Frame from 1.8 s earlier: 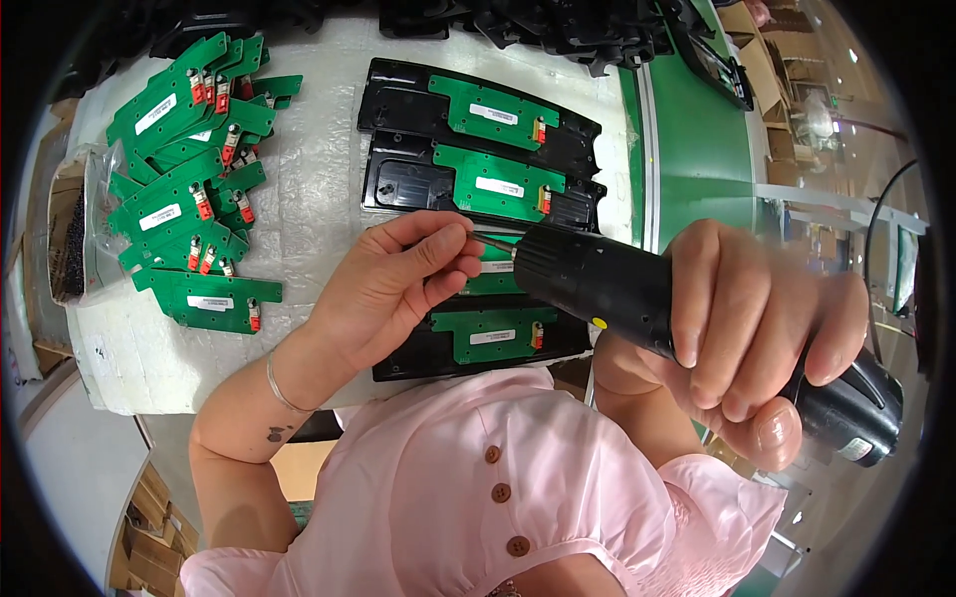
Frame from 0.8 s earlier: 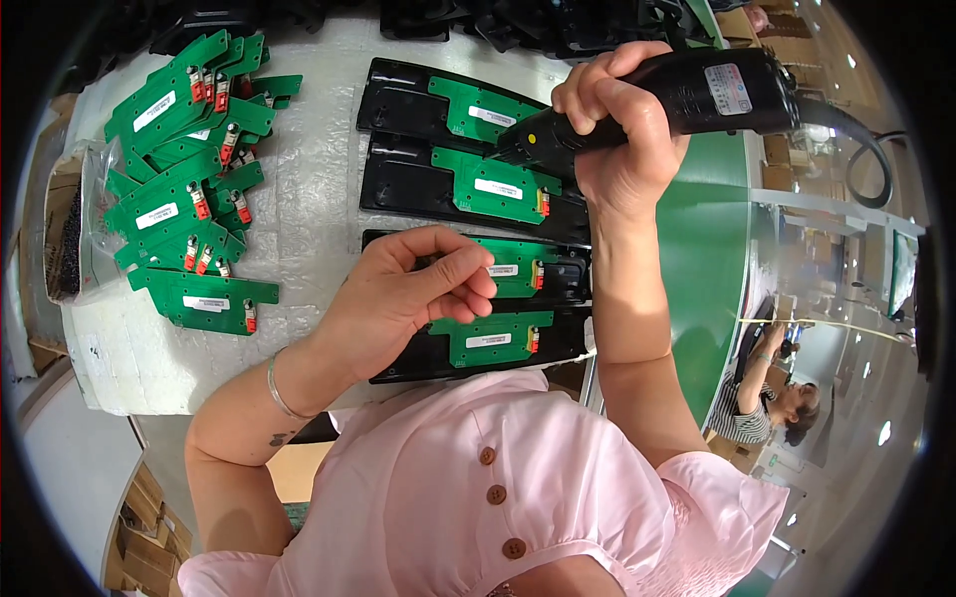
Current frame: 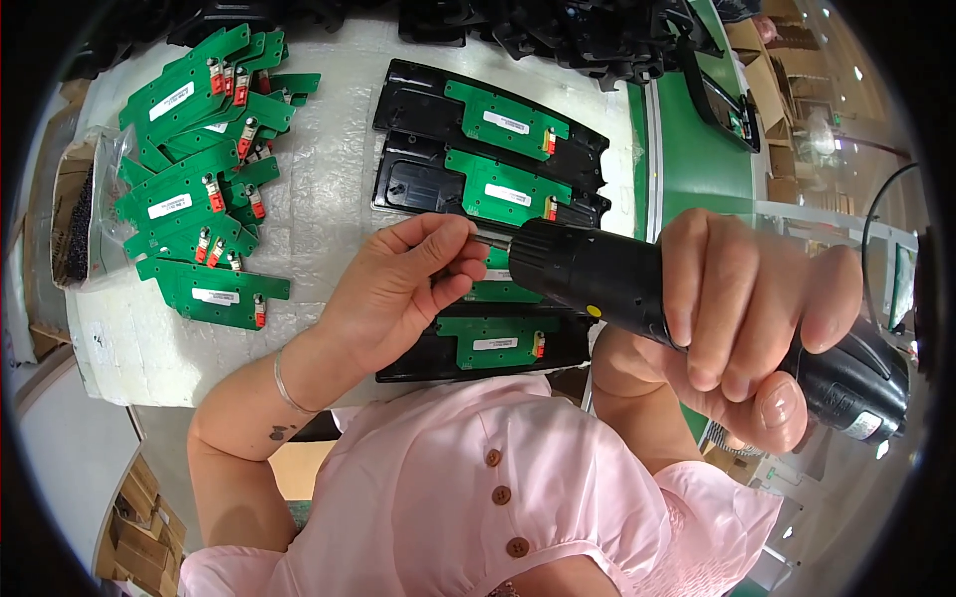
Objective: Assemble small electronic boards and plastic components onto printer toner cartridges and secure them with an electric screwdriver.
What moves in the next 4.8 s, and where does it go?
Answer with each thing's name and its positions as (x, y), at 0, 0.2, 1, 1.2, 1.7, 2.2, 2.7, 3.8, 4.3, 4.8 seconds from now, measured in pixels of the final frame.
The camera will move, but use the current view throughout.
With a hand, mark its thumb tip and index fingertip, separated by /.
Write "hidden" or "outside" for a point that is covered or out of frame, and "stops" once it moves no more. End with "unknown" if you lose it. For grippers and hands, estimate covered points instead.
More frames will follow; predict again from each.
black electric screwdriver: (702, 310) (702, 305) (631, 86) (620, 71) (712, 349) (700, 345) (683, 296) (704, 400) (695, 274) (678, 246)
handful of small black screws: (457, 273) (457, 271) (437, 264) (432, 263) (462, 312) (488, 355) hidden hidden (513, 349) (480, 343)
left hand: (444, 223)/(465, 224) (444, 218)/(482, 235) (498, 268)/(515, 261) (485, 254)/(504, 243) (466, 239)/(490, 236) (495, 304)/(535, 313) (500, 339)/(508, 342) (503, 302)/(521, 309) (510, 307)/(543, 307) (522, 342)/(531, 340)
right hand: (767, 399)/(820, 334) (738, 351)/(800, 279) (573, 84)/(571, 39) (551, 74)/(552, 38) (786, 429)/(837, 391) (683, 347)/(733, 296) (630, 290)/(651, 236) (746, 476)/(790, 437) (666, 265)/(683, 205) (619, 240)/(636, 196)

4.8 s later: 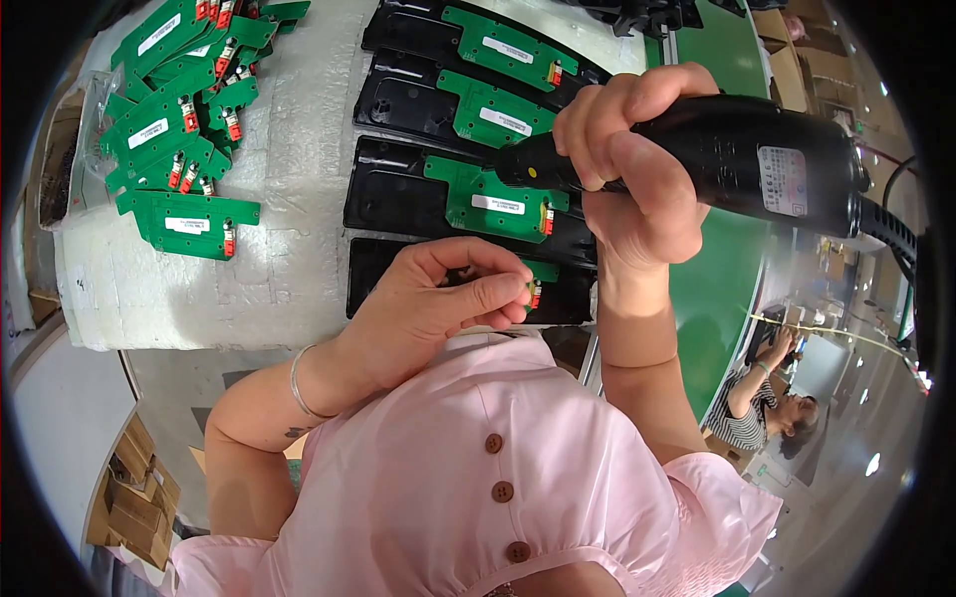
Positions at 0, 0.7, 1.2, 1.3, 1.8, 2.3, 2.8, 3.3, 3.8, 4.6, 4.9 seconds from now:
black electric screwdriver: (695, 157) (717, 351) (681, 246) (677, 244) (672, 259) (711, 354) (686, 284) (650, 133) (717, 205) (754, 314) (736, 272)
handful of small black screws: (460, 276) (466, 301) (470, 318) (472, 320) (423, 293) (452, 306) (479, 318) (460, 321) (475, 342) (495, 368) (520, 318)
left hand: (509, 277)/(520, 276) (474, 238)/(502, 238) (478, 278)/(513, 283) (480, 285)/(510, 286) (467, 280)/(489, 284) (457, 247)/(478, 238) (492, 265)/(534, 273) (477, 271)/(524, 274) (481, 259)/(499, 266) (529, 325)/(549, 346) (539, 293)/(558, 299)
right hand: (622, 145)/(641, 95) (745, 492)/(816, 431) (635, 244)/(652, 161) (625, 238)/(641, 155) (573, 246)/(607, 186) (760, 464)/(835, 403) (659, 306)/(765, 260) (588, 129)/(573, 43) (617, 206)/(717, 124) (737, 345)/(813, 312) (711, 258)/(740, 188)

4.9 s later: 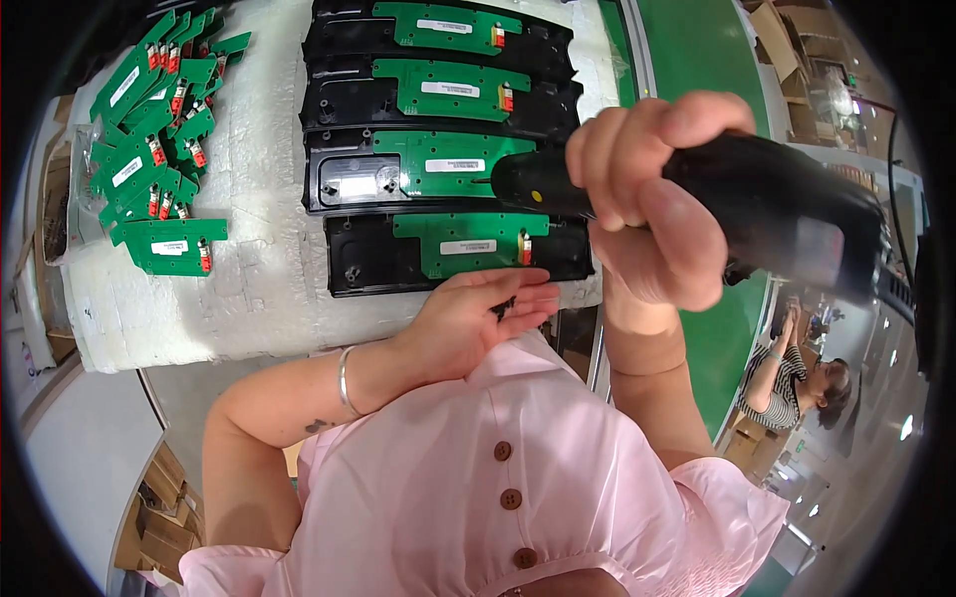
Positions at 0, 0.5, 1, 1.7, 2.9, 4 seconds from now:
black electric screwdriver: (702, 197) (678, 140) (691, 129) (810, 352) (690, 120) (715, 111)
left hand: (517, 278)/(544, 283) (528, 279)/(549, 302) (510, 266)/(518, 277) (484, 268)/(510, 224) (372, 95)/(391, 107) (418, 94)/(440, 89)
right hand: (666, 187)/(678, 92) (606, 140)/(607, 70) (575, 140)/(609, 87) (785, 369)/(808, 316) (635, 113)/(659, 75) (656, 90)/(657, 41)

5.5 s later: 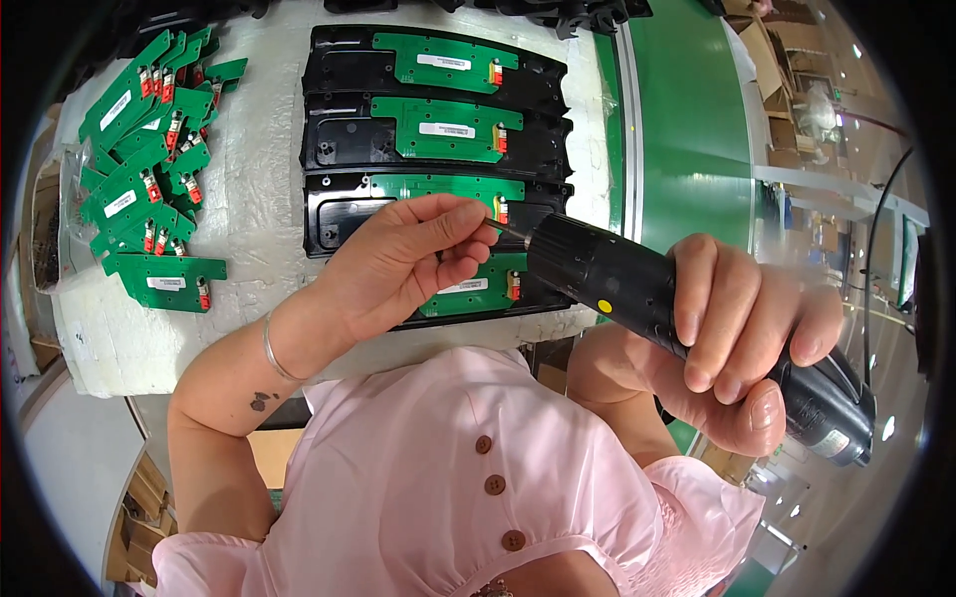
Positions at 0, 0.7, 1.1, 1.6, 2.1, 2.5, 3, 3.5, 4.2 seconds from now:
black electric screwdriver: (699, 318) (677, 155) (663, 136) (709, 326) (687, 260) (674, 252) (704, 323) (684, 362) (705, 190)
handful of small black screws: hidden (469, 280) (446, 247) (463, 275) (479, 301) (470, 282) (466, 286) (462, 292) hidden
left hand: (459, 204)/(478, 213) (489, 234)/(514, 250) (496, 243)/(508, 242) (474, 225)/(496, 233) (497, 255)/(529, 270) (513, 287)/(519, 297) (489, 249)/(504, 260) (467, 231)/(508, 257) (498, 270)/(512, 278)
right hand: (757, 405)/(810, 355) (626, 136)/(647, 96) (599, 118)/(613, 91) (772, 409)/(819, 355) (668, 263)/(709, 206) (621, 242)/(662, 199) (752, 378)/(801, 351) (723, 435)/(780, 402) (663, 169)/(681, 138)

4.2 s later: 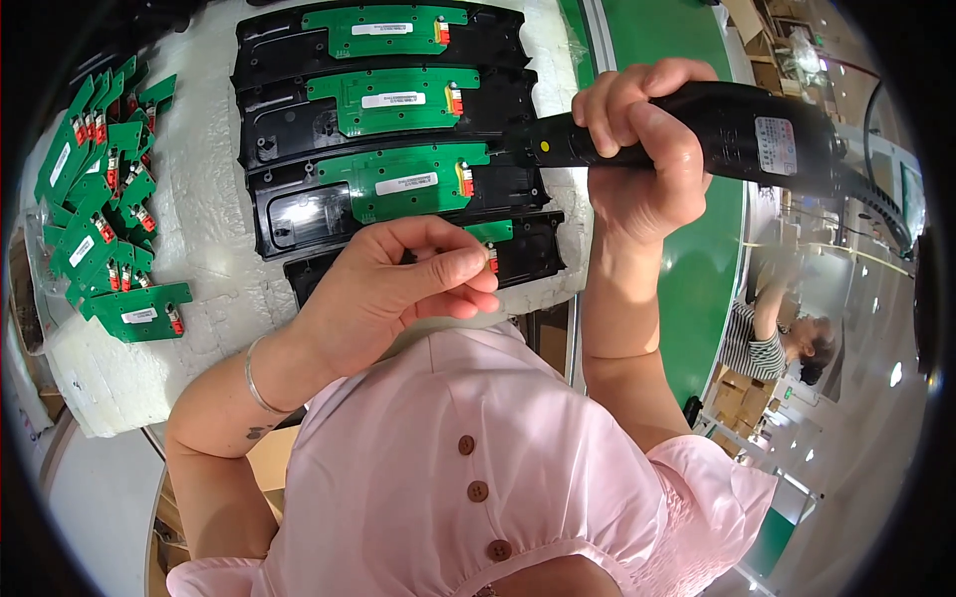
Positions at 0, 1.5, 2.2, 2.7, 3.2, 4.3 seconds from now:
black electric screwdriver: (695, 131) (704, 283) (718, 292) (695, 384) (677, 271) (671, 400)
handful of small black screws: hidden (459, 309) (462, 313) (465, 317) (455, 323) (458, 331)
left hand: (462, 248)/(481, 254) (482, 271)/(504, 277) (480, 252)/(491, 247) (475, 267)/(506, 275) (462, 282)/(492, 286) (464, 281)/(499, 288)
right hand: (641, 110)/(659, 72) (663, 270)/(705, 220) (680, 295)/(726, 253) (721, 469)/(774, 427) (615, 263)/(650, 204) (690, 490)/(751, 452)

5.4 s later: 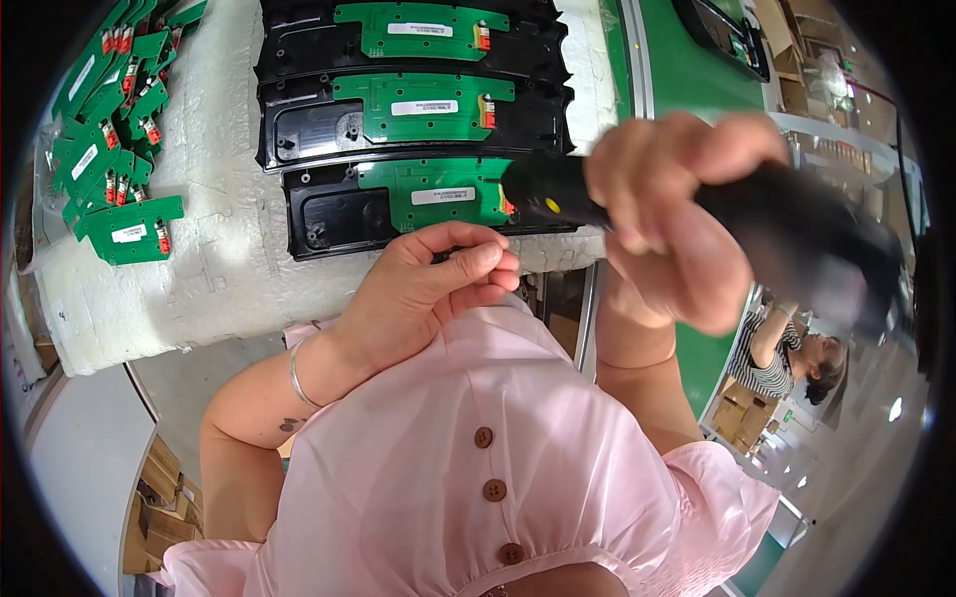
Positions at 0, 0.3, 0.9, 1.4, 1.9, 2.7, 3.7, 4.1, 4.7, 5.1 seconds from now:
black electric screwdriver: (710, 216) (715, 337) (705, 273) (701, 269) (694, 366) (661, 281) (646, 376) (599, 286) (601, 319) (644, 376)
handful of small black screws: hidden hidden (478, 301) hidden hidden (458, 306) (428, 300) (433, 313) hidden hidden
left hand: (484, 247)/(504, 240) (471, 229)/(500, 229) (488, 263)/(516, 270) (490, 270)/(502, 267) (470, 252)/(489, 252) (461, 269)/(500, 277) (419, 250)/(456, 257) (429, 270)/(472, 273) (411, 267)/(438, 253) (414, 241)/(439, 243)
right hand: (689, 234)/(722, 163) (743, 446)/(806, 402) (683, 283)/(708, 214) (652, 261)/(673, 199) (729, 482)/(789, 430) (632, 289)/(664, 199) (682, 497)/(762, 462) (562, 281)/(581, 172) (594, 358)/(679, 288) (656, 522)/(768, 460)

